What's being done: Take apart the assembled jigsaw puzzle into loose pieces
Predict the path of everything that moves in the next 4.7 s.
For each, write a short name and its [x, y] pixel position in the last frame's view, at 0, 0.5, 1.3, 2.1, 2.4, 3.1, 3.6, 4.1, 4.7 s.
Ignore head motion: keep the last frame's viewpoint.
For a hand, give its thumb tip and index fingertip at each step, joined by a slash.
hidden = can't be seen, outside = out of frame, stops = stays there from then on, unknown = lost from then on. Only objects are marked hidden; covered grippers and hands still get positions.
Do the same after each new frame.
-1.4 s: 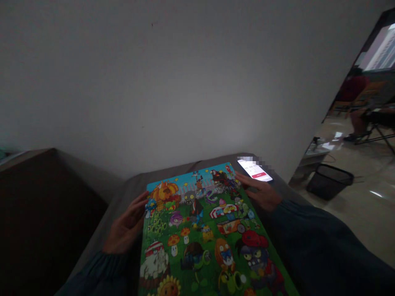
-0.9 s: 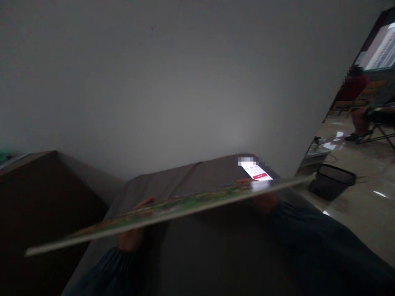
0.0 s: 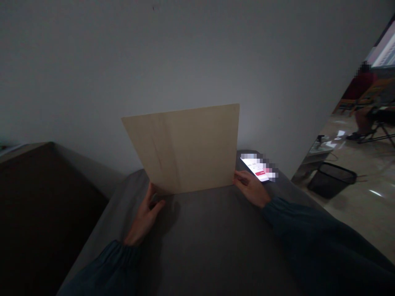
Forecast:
cartoon-printed wooden puzzle board: [186, 150] [186, 149] [201, 233] [213, 255] [214, 261] [215, 266] [207, 248] stops
jigsaw puzzle pieces: hidden hidden [194, 172] [198, 183] stops
right hand: [234, 180]/[229, 171] [233, 182]/[228, 171] [234, 188]/[233, 184] [265, 224]/[253, 218] [264, 231]/[248, 218] [261, 229]/[241, 209] [229, 162]/[226, 155] [212, 165]/[216, 156] [212, 168]/[209, 160]

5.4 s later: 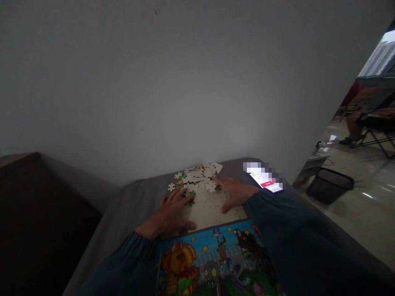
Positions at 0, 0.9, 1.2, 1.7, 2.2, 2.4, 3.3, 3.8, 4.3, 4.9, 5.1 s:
left hand: [194, 227]/[194, 196] [192, 218]/[191, 193] [190, 228]/[193, 195] [190, 201]/[192, 201] [196, 211]/[197, 206] [190, 196]/[193, 192] [184, 208]/[193, 196] [185, 195]/[191, 192] [178, 220]/[181, 195] [182, 203]/[187, 188] [185, 194]/[187, 186]
right hand: [224, 215]/[213, 178] [218, 209]/[208, 179] [219, 211]/[210, 176] [215, 185]/[211, 174] [213, 198]/[207, 180] [212, 188]/[207, 177] [219, 204]/[214, 192] [211, 194]/[206, 185] [216, 222]/[207, 189] [210, 193]/[200, 183] [208, 191]/[200, 178]

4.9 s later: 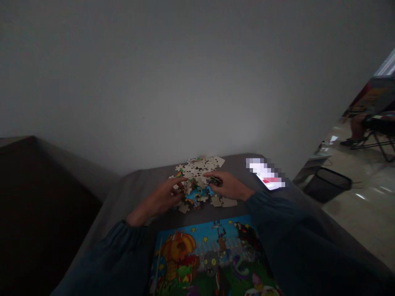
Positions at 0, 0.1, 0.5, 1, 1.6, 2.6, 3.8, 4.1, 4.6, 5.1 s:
jigsaw puzzle pieces: [198, 184] [199, 184] [199, 184] [199, 184] [197, 186] [192, 192] [192, 191] [191, 194] [189, 192] [188, 194]
left hand: [183, 195]/[189, 180] [186, 186]/[189, 178] [183, 183]/[190, 183] [184, 182]/[189, 179] [188, 194]/[190, 183] [184, 190]/[186, 181] [195, 213]/[193, 186] [185, 192]/[188, 180] [184, 201]/[183, 176] [188, 193]/[187, 175]
right hand: [212, 186]/[202, 176] [210, 184]/[202, 171] [210, 181]/[204, 173] [208, 167]/[210, 162] [201, 172]/[199, 163] [188, 168]/[189, 165] [201, 204]/[197, 172] [196, 190]/[189, 178] [193, 204]/[204, 171] [184, 183]/[185, 180]

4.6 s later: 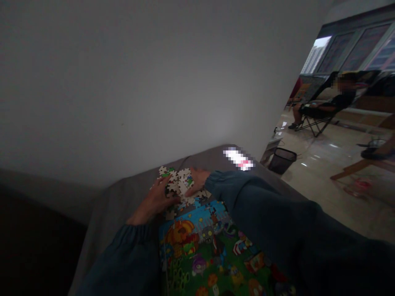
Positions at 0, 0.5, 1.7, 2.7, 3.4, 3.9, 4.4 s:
jigsaw puzzle pieces: [180, 188] [179, 190] [176, 192] [175, 194] [175, 191] [170, 194] [169, 197]
left hand: [177, 197]/[172, 176] [179, 190]/[176, 174] [176, 189]/[174, 175] [171, 186]/[173, 180] [166, 186]/[168, 180] [163, 184]/[164, 180] [162, 184]/[165, 180]
right hand: [186, 197]/[190, 168] [174, 182]/[174, 178] [180, 194]/[181, 172] [186, 214]/[179, 181] [191, 183]/[187, 173] [168, 189]/[169, 171] [167, 181]/[168, 177]

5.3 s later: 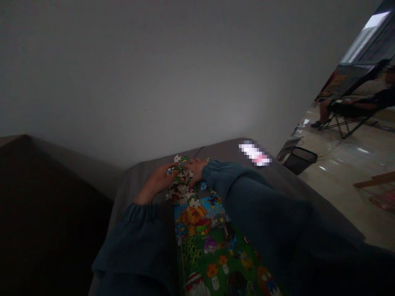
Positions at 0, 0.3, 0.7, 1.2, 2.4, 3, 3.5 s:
jigsaw puzzle pieces: [184, 181] [188, 181] [195, 179] [198, 177] [196, 177] [201, 175] [202, 172]
right hand: [189, 187]/[183, 168] [187, 169]/[186, 166] [207, 163]/[205, 163] [219, 191]/[212, 164] [230, 177]/[222, 166] [235, 200]/[228, 188] [236, 199]/[229, 187]

